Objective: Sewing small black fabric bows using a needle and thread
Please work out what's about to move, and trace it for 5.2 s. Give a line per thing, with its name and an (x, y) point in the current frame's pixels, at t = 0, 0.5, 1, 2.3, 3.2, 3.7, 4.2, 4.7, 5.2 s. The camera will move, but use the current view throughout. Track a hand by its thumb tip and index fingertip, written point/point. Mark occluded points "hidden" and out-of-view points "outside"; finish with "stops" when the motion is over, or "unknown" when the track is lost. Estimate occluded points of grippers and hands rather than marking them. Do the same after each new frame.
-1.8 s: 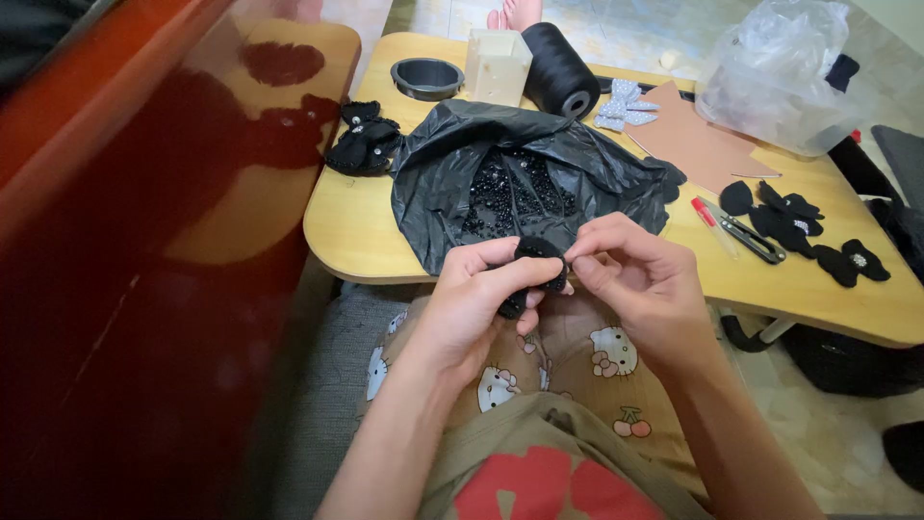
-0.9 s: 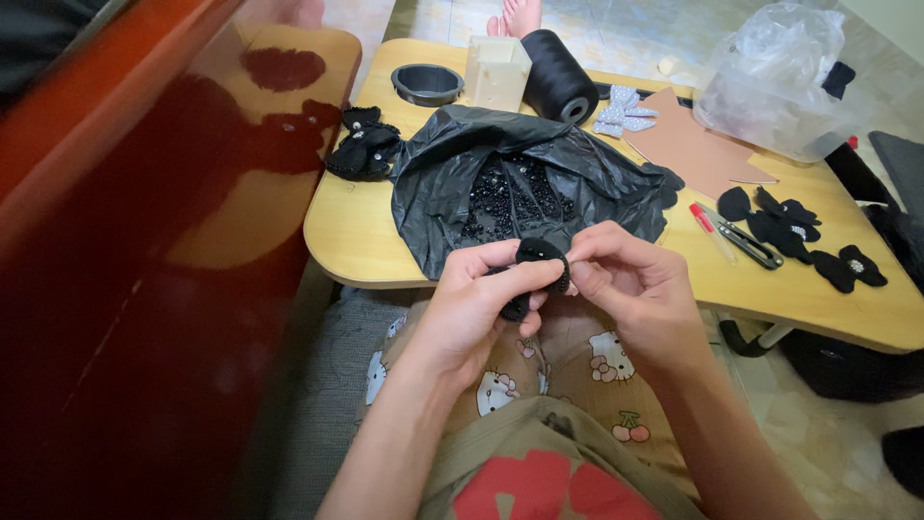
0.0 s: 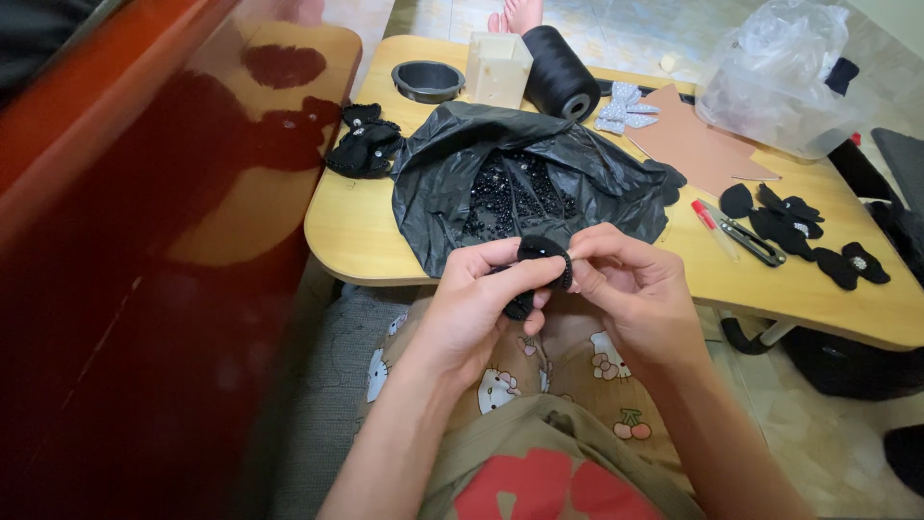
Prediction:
black fabric bow: (534, 272) (527, 270) (510, 270) (456, 253) (473, 259) (480, 257) (485, 264) (495, 289) (490, 296)
sewing needle with thread: (567, 256) (557, 252) (583, 250) (506, 267) (513, 266) (519, 264) (520, 258) (520, 271) (520, 284)
left hand: (558, 264)/(565, 265) (555, 255)/(553, 267) (538, 278)/(535, 283) (477, 261)/(472, 269) (495, 270)/(497, 273) (501, 268)/(503, 272) (511, 277)/(513, 273) (505, 303)/(512, 299) (491, 310)/(489, 305)
right hand: (564, 262)/(565, 258) (567, 258)/(558, 239) (635, 218)/(625, 213) (534, 278)/(520, 272) (528, 274)/(513, 270) (528, 266)/(519, 274) (530, 261)/(526, 257) (581, 233)/(574, 235) (709, 207)/(712, 205)

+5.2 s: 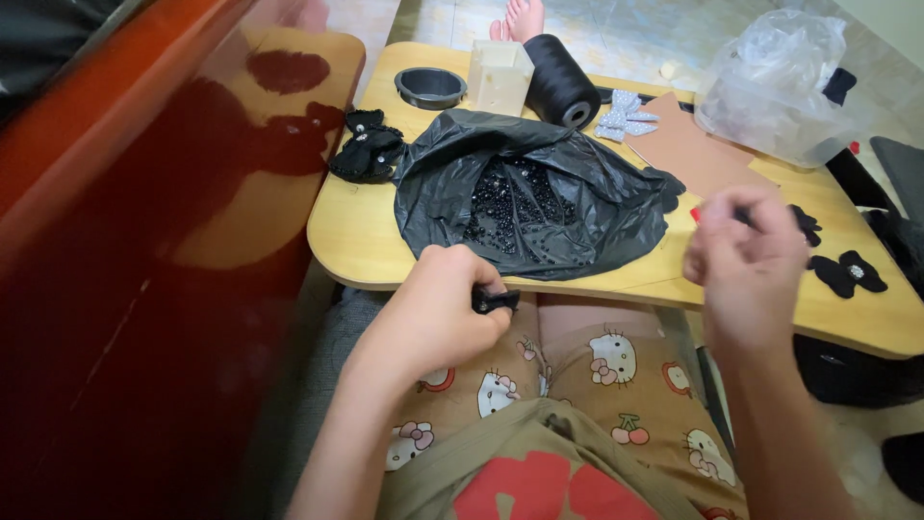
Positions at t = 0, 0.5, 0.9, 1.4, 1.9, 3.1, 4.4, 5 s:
black fabric bow: (494, 300) (505, 307) (515, 267) (549, 223) (546, 220) (537, 234) (481, 235) (496, 358)
sewing needle with thread: (523, 289) (522, 303) hidden hidden hidden (560, 257) (713, 195) (655, 229)
left hand: (495, 314)/(493, 309) (503, 326)/(503, 318) (518, 293)/(488, 299) (511, 210)/(535, 248) (514, 206)/(544, 250) (544, 262)/(539, 279) (497, 274)/(472, 309) (497, 389)/(473, 407)
right hand: (709, 214)/(712, 213) (537, 317)/(536, 310) (558, 287)/(547, 286) (580, 250)/(576, 249) (574, 250)/(576, 248) (566, 265)/(567, 260) (720, 210)/(703, 209) (670, 246)/(654, 256)

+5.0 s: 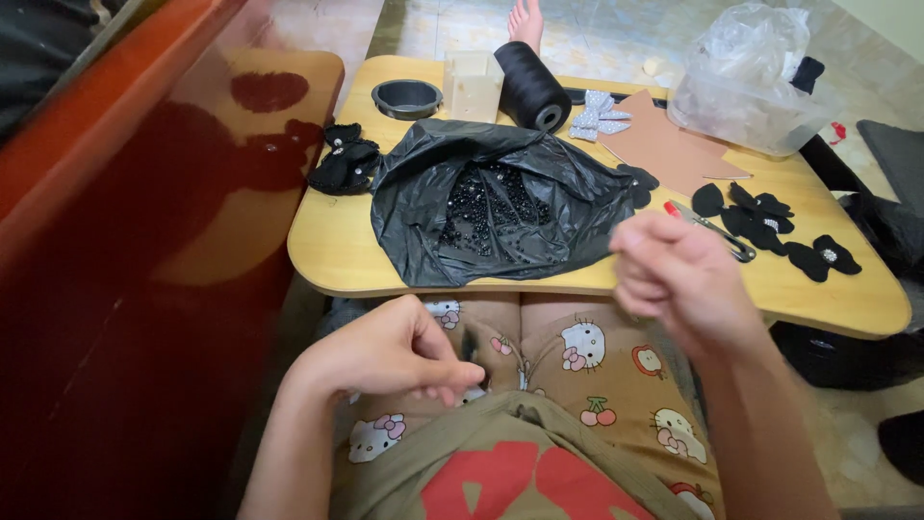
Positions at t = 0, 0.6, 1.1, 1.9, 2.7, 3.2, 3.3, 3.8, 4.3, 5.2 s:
sewing needle with thread: (619, 223) (574, 254) (530, 217) (508, 221) (504, 222) (509, 214) (504, 218) (503, 219) (509, 204) (504, 221)
left hand: (473, 383)/(451, 402) (440, 288)/(449, 299) (437, 213)/(450, 214) (487, 230)/(488, 226) stops
right hand: (632, 238)/(616, 248) (589, 247)/(575, 250) (546, 231)/(545, 224) (530, 229)/(526, 218) (525, 226)/(518, 216) (532, 223)/(522, 214) (527, 226)/(522, 217) (526, 227)/(519, 221) (532, 215)/(517, 206) (529, 231)/(519, 223)

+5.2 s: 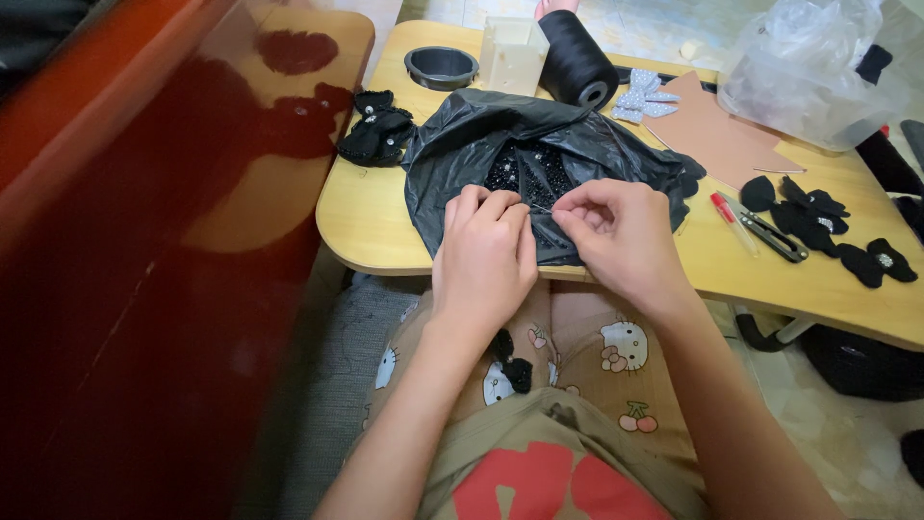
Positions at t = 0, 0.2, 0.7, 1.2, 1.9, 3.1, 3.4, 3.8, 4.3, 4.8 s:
sewing needle with thread: (541, 209) (541, 211) (544, 201) (546, 215) (553, 217) (572, 224) (574, 223) (584, 225) (594, 236) (579, 250)
left hand: (523, 221)/(525, 213) (524, 220)/(527, 214) (521, 220)/(524, 214) (525, 221)/(531, 216) (526, 222)/(529, 219) (527, 222)/(531, 220) (527, 222)/(531, 220) (528, 221)/(531, 218) (544, 230)/(542, 222) (556, 264)/(543, 241)
right hand: (567, 222)/(558, 212) (568, 222)/(559, 214) (561, 210)/(540, 196) (570, 226)/(562, 221) (580, 230)/(568, 224) (597, 239)/(589, 230) (596, 236)/(590, 225) (606, 238)/(606, 228) (622, 247)/(616, 238) (605, 259)/(599, 252)

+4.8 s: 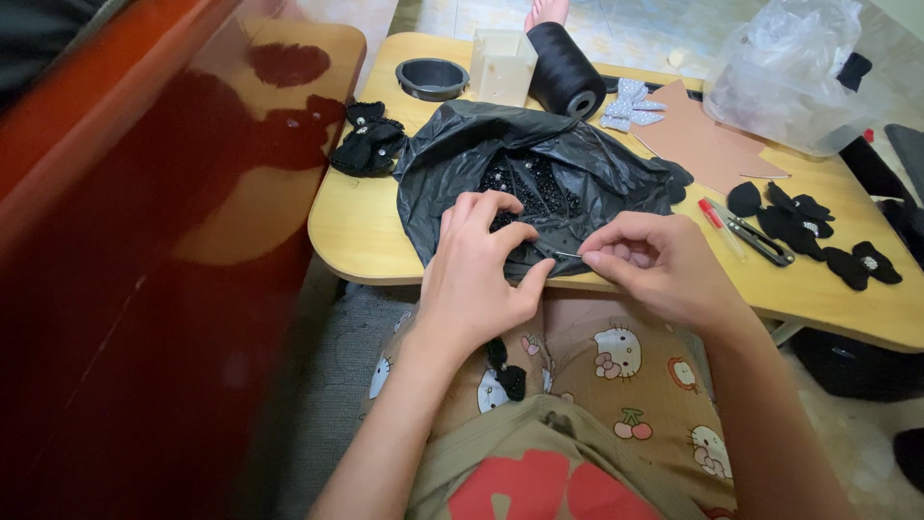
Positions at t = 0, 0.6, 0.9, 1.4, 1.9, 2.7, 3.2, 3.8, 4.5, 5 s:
sewing needle with thread: (567, 254) (564, 253) (565, 250) (572, 238) (578, 229) (551, 256) (555, 258) (552, 254) (607, 190) (608, 185)
left hand: (545, 268)/(531, 246) (546, 270)/(523, 244) (543, 271)/(523, 232) (549, 277)/(519, 249) (549, 275)/(533, 244) (550, 282)/(530, 242) (550, 280)/(530, 242) (549, 282)/(528, 243) (544, 276)/(534, 271) (540, 228)/(524, 236)
right hand: (593, 262)/(587, 256) (590, 262)/(583, 258) (585, 254)/(567, 231) (590, 242)/(566, 229) (594, 234)/(570, 222) (578, 261)/(567, 261) (580, 263)/(567, 260) (572, 260)/(547, 253) (610, 208)/(591, 191) (615, 196)/(597, 183)

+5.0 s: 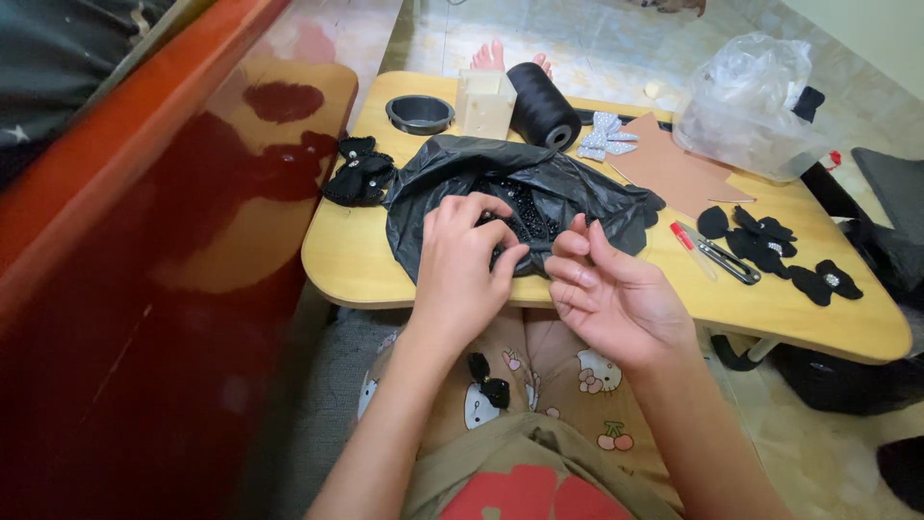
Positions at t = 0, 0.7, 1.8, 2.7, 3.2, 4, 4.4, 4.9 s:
black fabric bow: (488, 381) (488, 381) (561, 300) (557, 295) (526, 252) (530, 231) (544, 238) (558, 231)
sewing needle with thread: (586, 214) (620, 199) (761, 201) (603, 250) hidden hidden (589, 245) (605, 234)
left hand: (525, 253)/(510, 261) (610, 212)/(621, 205) (599, 261)/(605, 274) (591, 281)/(595, 263) (560, 211)/(563, 215) (543, 246)/(544, 250) (557, 248)/(560, 255) (563, 232)/(569, 246)
right hand: (592, 224)/(576, 212) (617, 205)/(614, 216) (773, 209)/(763, 216) (616, 248)/(600, 260) (611, 250)/(622, 235) (601, 265)/(593, 228) (608, 255)/(595, 245) (616, 242)/(601, 243)

